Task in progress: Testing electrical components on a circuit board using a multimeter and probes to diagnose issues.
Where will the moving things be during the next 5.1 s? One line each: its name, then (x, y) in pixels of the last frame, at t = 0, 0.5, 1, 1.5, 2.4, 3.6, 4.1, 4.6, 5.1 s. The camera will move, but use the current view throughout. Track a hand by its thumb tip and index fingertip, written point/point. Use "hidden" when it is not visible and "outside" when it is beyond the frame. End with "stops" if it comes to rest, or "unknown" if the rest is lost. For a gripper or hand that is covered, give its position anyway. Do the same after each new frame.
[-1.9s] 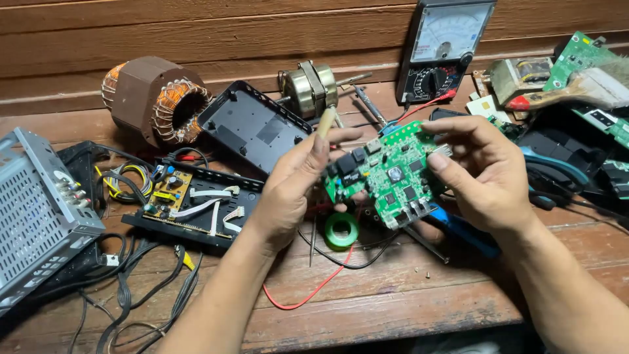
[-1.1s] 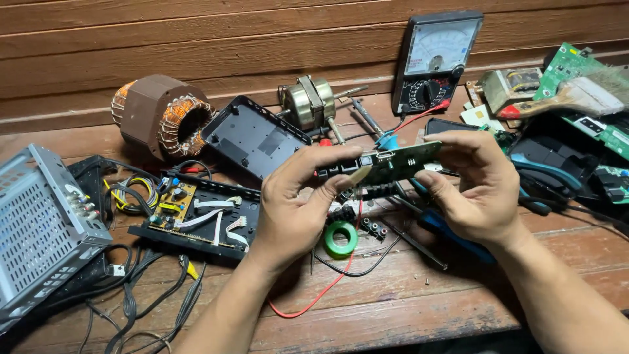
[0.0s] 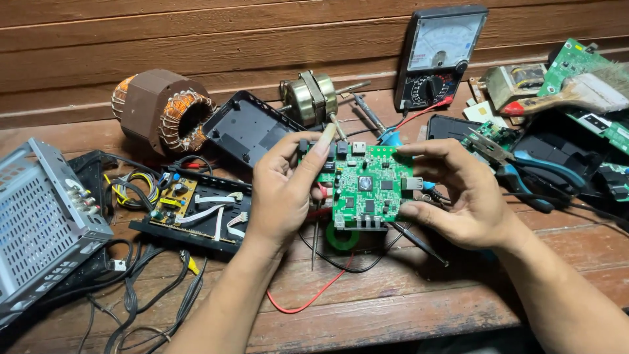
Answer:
green circuit board with grey pad and yellow sticker: (366, 185) (369, 173) (380, 154) (377, 151) (374, 167) (389, 185) (387, 185) (439, 125) (364, 163)
left hand: (323, 147)/(329, 139) (296, 136)/(322, 124) (343, 181)/(330, 123) (362, 184)/(326, 129) (335, 170)/(331, 135) (327, 164)/(339, 138) (327, 161)/(346, 133) (320, 147)/(343, 130) (339, 157)/(334, 127)
right hand: (406, 210)/(408, 150) (419, 182)/(420, 165) (429, 170)/(436, 155) (418, 185)/(427, 164) (423, 178)/(422, 162) (446, 203)/(446, 204) (441, 197)/(442, 200) (469, 144)/(493, 146) (410, 170)/(408, 168)

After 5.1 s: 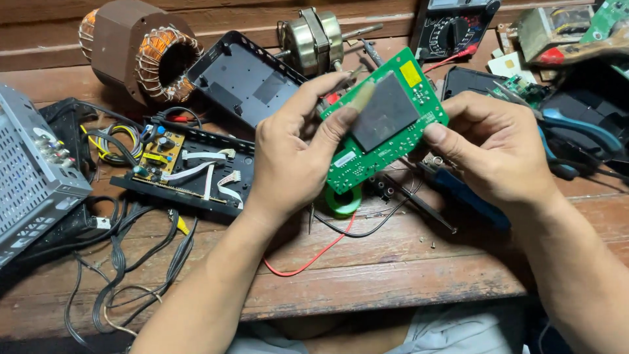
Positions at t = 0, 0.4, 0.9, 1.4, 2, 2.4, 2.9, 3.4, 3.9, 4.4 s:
green circuit board with grey pad and yellow sticker: (378, 120) (310, 92) (309, 94) (303, 94) (302, 96) (308, 97) (310, 99) (313, 102) (316, 102) (334, 118)
large blue-handled screwdriver: (432, 174) (432, 174) (436, 177) (459, 160) (505, 132) (506, 133) (567, 96) (574, 90) (562, 97) (559, 136)
left hand: (351, 111)/(346, 76) (249, 57)/(267, 83) (246, 59)/(271, 76) (243, 60)/(262, 86) (247, 63)/(268, 53) (252, 62)/(267, 87) (253, 64)/(277, 74) (256, 62)/(277, 83) (261, 65)/(277, 84) (290, 72)/(309, 70)
right hand: (430, 130)/(427, 128) (437, 115)/(443, 113) (423, 169)/(438, 157) (452, 181)/(443, 154) (501, 144)/(484, 107) (499, 145)/(487, 98) (560, 113)/(550, 60) (581, 114)/(549, 63) (571, 110)/(553, 77) (538, 100)/(566, 71)

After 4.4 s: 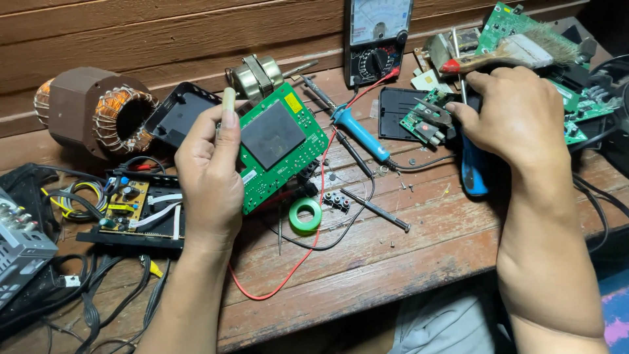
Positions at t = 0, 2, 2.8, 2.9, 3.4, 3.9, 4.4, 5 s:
green circuit board with grey pad and yellow sticker: (275, 146) (249, 132) (257, 136) (254, 133) (244, 128) (284, 156) (323, 210) (247, 137)
red multimeter probe with lead: (262, 206) (262, 206) (262, 206) (262, 206) (262, 206) (332, 195) (309, 175) (208, 110)
left hand: (228, 113)/(247, 108) (201, 107)/(232, 107) (215, 109)/(236, 103) (205, 105)/(230, 102) (187, 104)/(210, 96) (260, 120)/(271, 100) (339, 181)/(337, 153) (182, 114)/(226, 88)
right hand: (451, 106)/(468, 80) (419, 97)/(414, 89) (407, 149)/(390, 130) (400, 161)/(381, 140) (270, 212)/(282, 207) (353, 184)/(346, 168) (337, 177)/(341, 164) (364, 141)/(376, 134)

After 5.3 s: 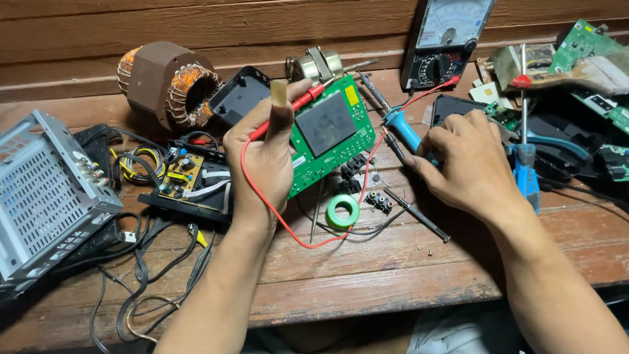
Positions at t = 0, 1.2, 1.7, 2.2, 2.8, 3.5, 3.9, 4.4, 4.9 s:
green circuit board with grey pad and yellow sticker: (326, 135) (328, 129) (326, 131) (328, 136) (356, 172) (377, 189) stops
red multimeter probe with lead: (293, 106) (283, 102) (285, 105) (293, 109) (337, 139) (367, 159) (338, 161) (336, 131) (395, 143)
black multimeter probe with lead: (396, 149) (396, 149) (396, 149) (388, 163) (445, 141) (418, 144) (420, 141) (444, 92) (412, 150)
thin metal precision screwdriver: (418, 215) (475, 180) hidden hidden (453, 185) stops
left hand: (284, 106)/(310, 87) (266, 94)/(295, 80) (268, 96)/(298, 82) (283, 100)/(310, 88) (344, 126)/(363, 127) (369, 165)/(362, 139) (353, 149)/(364, 128) (366, 148)/(360, 85) (392, 213)/(418, 131)
right hand: (407, 163)/(428, 155) (464, 177)/(493, 175) (416, 196)/(410, 192) (422, 187)/(405, 184) (427, 180)/(446, 158) (428, 172)/(414, 163) (430, 184)/(419, 162) (457, 135)/(453, 116) (413, 192)/(405, 168)

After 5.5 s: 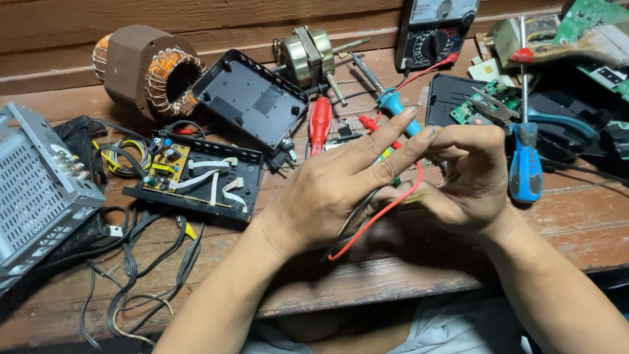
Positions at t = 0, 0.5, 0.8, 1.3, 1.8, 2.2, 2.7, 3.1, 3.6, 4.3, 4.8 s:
green circuit board with grey pad and yellow sticker: (385, 165) (385, 165) (385, 165) (354, 175) (357, 170) (384, 123) (377, 132) (362, 163) (347, 129) (348, 132) (348, 134)
red multimeter probe with lead: (385, 136) (410, 144) (447, 119) (388, 117) (386, 118) (439, 79) (422, 86) (385, 113) (455, 129) (451, 141) (454, 129)
black multimeter probe with lead: (359, 208) (373, 220) (335, 129) (302, 101) (299, 97) (276, 93) (303, 101) (345, 148) (326, 112) (326, 120) (324, 118)
left hand: (406, 189)/(425, 139) (415, 208)/(444, 173) (318, 152)/(338, 99) (314, 93)/(306, 78) (282, 85)/(298, 87) (291, 87)/(285, 72) (311, 101)/(309, 95) (362, 162)/(361, 153) (337, 114)/(333, 109) (338, 117)/(332, 116) (333, 117)/(327, 111)
right hand: (391, 187)/(445, 145) (398, 208)/(427, 155) (452, 121)/(481, 128) (377, 211)/(372, 127) (375, 211)/(377, 136) (387, 167)/(427, 93) (384, 176)/(413, 100) (376, 186)/(381, 128) (476, 148)/(439, 139) (415, 137)/(403, 126) (418, 127)/(401, 117)

